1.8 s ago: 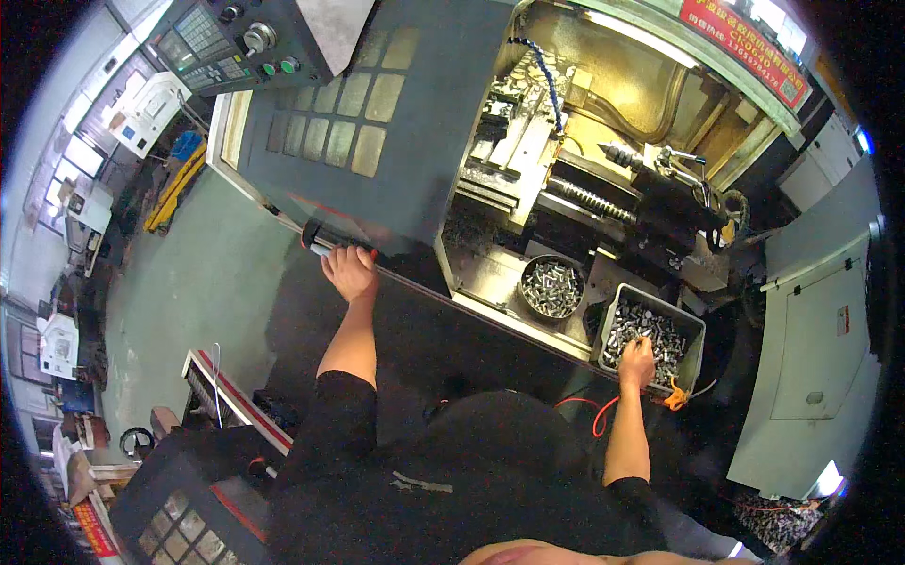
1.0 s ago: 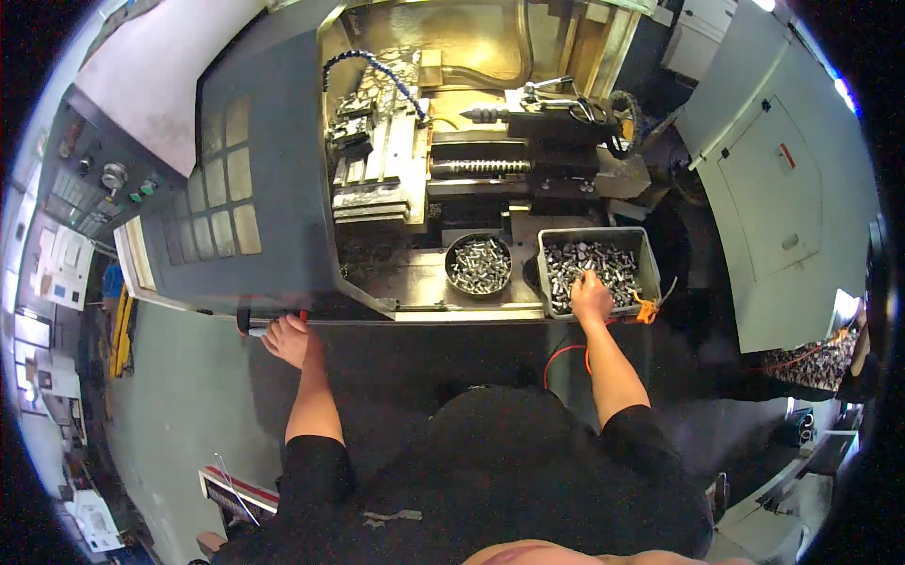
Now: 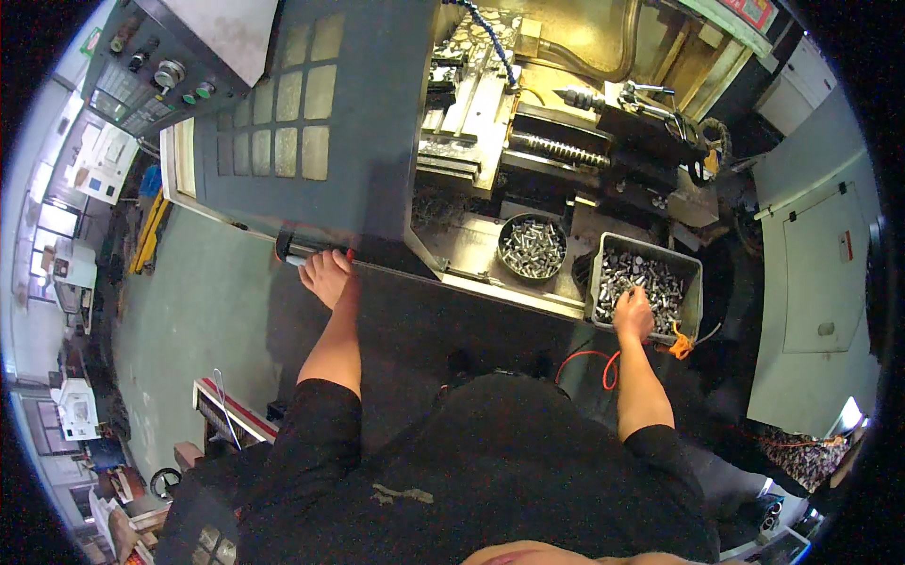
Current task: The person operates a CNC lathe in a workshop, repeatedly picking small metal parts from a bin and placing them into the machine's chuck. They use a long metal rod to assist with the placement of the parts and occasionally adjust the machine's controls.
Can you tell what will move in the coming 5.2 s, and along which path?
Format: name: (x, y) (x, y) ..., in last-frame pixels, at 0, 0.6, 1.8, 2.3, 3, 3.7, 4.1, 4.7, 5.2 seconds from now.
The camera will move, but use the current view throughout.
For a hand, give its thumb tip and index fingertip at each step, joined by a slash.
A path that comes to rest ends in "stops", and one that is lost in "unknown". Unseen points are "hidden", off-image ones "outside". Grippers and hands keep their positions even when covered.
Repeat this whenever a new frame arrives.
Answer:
dark gray sliding lathe door with grid window: (315, 150) (318, 150) (317, 142) (319, 141) (312, 146) (333, 136) (339, 133) (328, 138) (313, 142)

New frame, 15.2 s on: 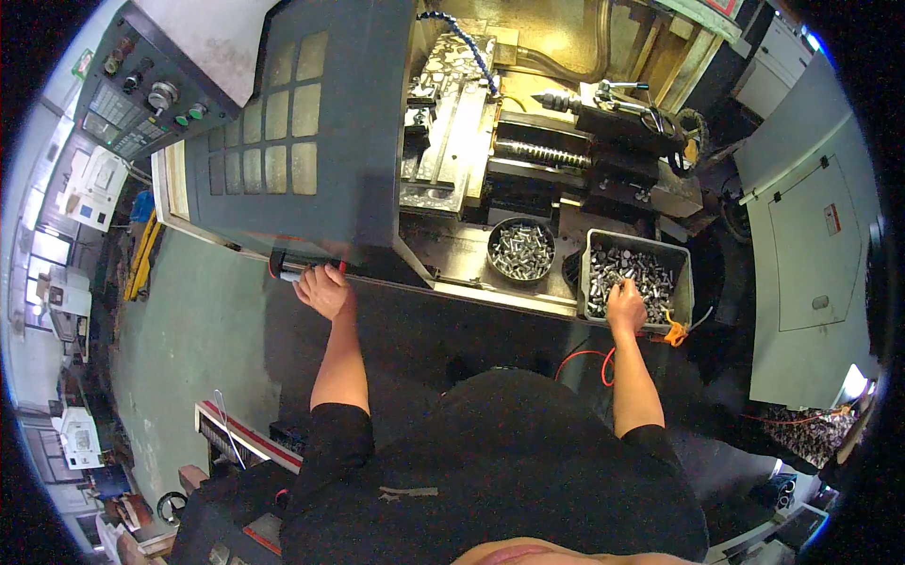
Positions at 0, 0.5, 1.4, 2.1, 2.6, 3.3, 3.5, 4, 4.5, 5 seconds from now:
dark gray sliding lathe door with grid window: (305, 165) (309, 167) (274, 174) (255, 147) (255, 147) (255, 147) (255, 147) (255, 147) (255, 147) (266, 168)
small silver metal blank: (621, 282) (622, 285) (445, 212) (396, 83) (388, 88) (381, 91) (382, 91) (379, 91) (379, 91) hidden
small silver machined pin: hidden hidden (383, 88) (383, 88) (383, 88) hidden hidden hidden (372, 225) (474, 307)
left hand: (327, 264)/(324, 268) (327, 265)/(324, 268) (289, 258)/(286, 261) (176, 176)/(166, 163) (185, 181)/(165, 170) (184, 186)/(164, 176) (186, 189)/(166, 177) (205, 163)/(196, 155) (210, 196)/(205, 183) (276, 262)/(274, 262)
right hand: (617, 285)/(623, 284) (619, 286)/(627, 284) (473, 223)/(474, 222) (408, 92)/(412, 93) (401, 98)/(404, 98) (397, 102)/(403, 101) (397, 103)/(404, 104) (396, 120)/(404, 115) (390, 224)/(395, 221) (494, 299)/(497, 300)

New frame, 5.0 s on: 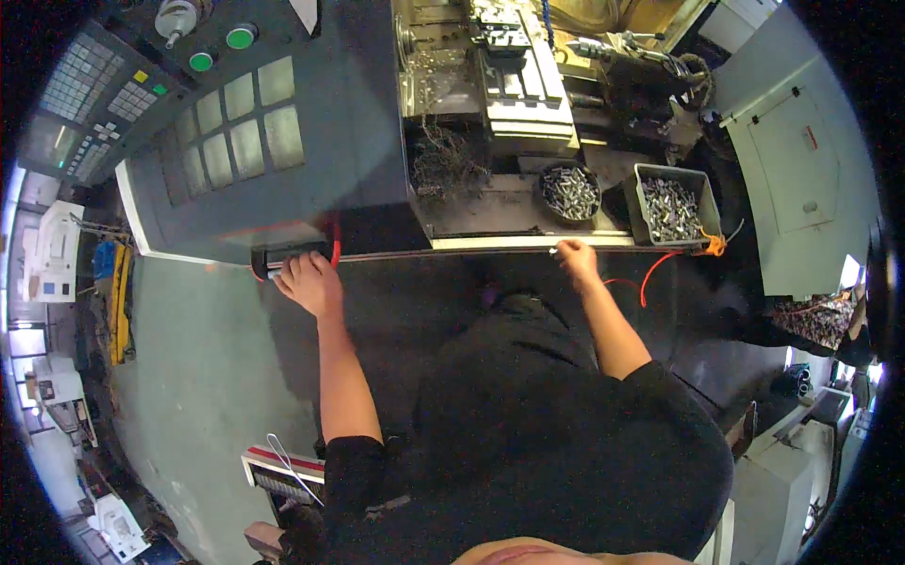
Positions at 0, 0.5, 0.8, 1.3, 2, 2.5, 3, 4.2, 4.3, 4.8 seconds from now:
dark gray sliding lathe door with grid window: (286, 137) (312, 128) (338, 132) (454, 115) (536, 93) (536, 93) hidden hidden hidden hidden
small silver machined pin: (554, 251) (593, 228) (587, 269) hidden hidden hidden (305, 378) (365, 455) (380, 477) outside
left hand: (314, 253)/(307, 255) (340, 248)/(331, 248) (362, 251)/(353, 254) (436, 246)/(427, 248) (363, 400)/(352, 399) (372, 483)/(365, 486) (450, 512)/(454, 517) (545, 503)/(549, 498) (554, 503)/(558, 497) (591, 490)/(595, 487)
right hand: (557, 242)/(557, 242) (589, 224)/(585, 215) (579, 271)/(577, 271) (591, 281)/(600, 276) (526, 267)/(526, 263) (397, 304)/(397, 301) (318, 366)/(317, 363) (367, 438)/(363, 436) (379, 460)/(376, 458) outside

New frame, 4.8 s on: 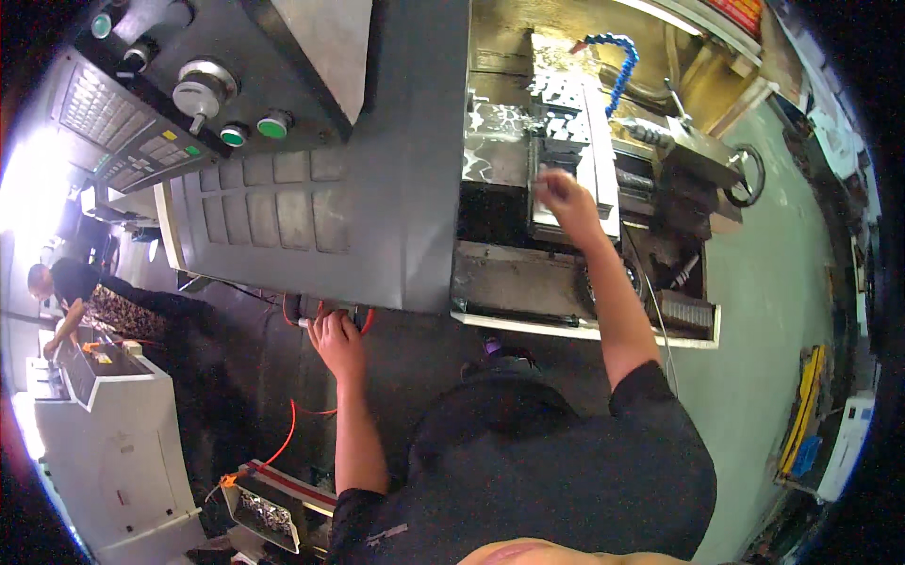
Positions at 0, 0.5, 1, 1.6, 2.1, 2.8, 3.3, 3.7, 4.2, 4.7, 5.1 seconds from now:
charcoal sliding lathe door with grid window: (332, 212) (344, 200) (366, 189) (366, 189) (366, 189) (366, 189) (366, 189) (366, 189) (322, 193) (336, 187) (347, 192)
small silver machined pin: (542, 185) (510, 106) (498, 91) (482, 72) (476, 97) (477, 103) (485, 100) stops
small silver machined pin: hidden (478, 97) (478, 97) (478, 97) (478, 97) hidden hidden (475, 233) (565, 350) (648, 307) hidden
left hand: (343, 317)/(339, 313) (331, 323)/(319, 315) (306, 337)/(298, 332) (240, 230)/(210, 215) (262, 216)/(221, 202) (265, 219)/(237, 205) (307, 196)/(275, 177) (320, 217)/(302, 179) (342, 311)/(334, 309) (370, 312)/(357, 308) (399, 320)/(381, 312)
right hand: (539, 193)/(538, 181) (520, 107)/(517, 105) (524, 80)/(530, 83) (483, 73)/(491, 74) (479, 99)/(479, 99) (478, 108)/(478, 108) (483, 113)/(488, 107) (473, 229)/(474, 222) (567, 331)/(564, 330) (647, 296)/(642, 293) (607, 360)/(605, 350)

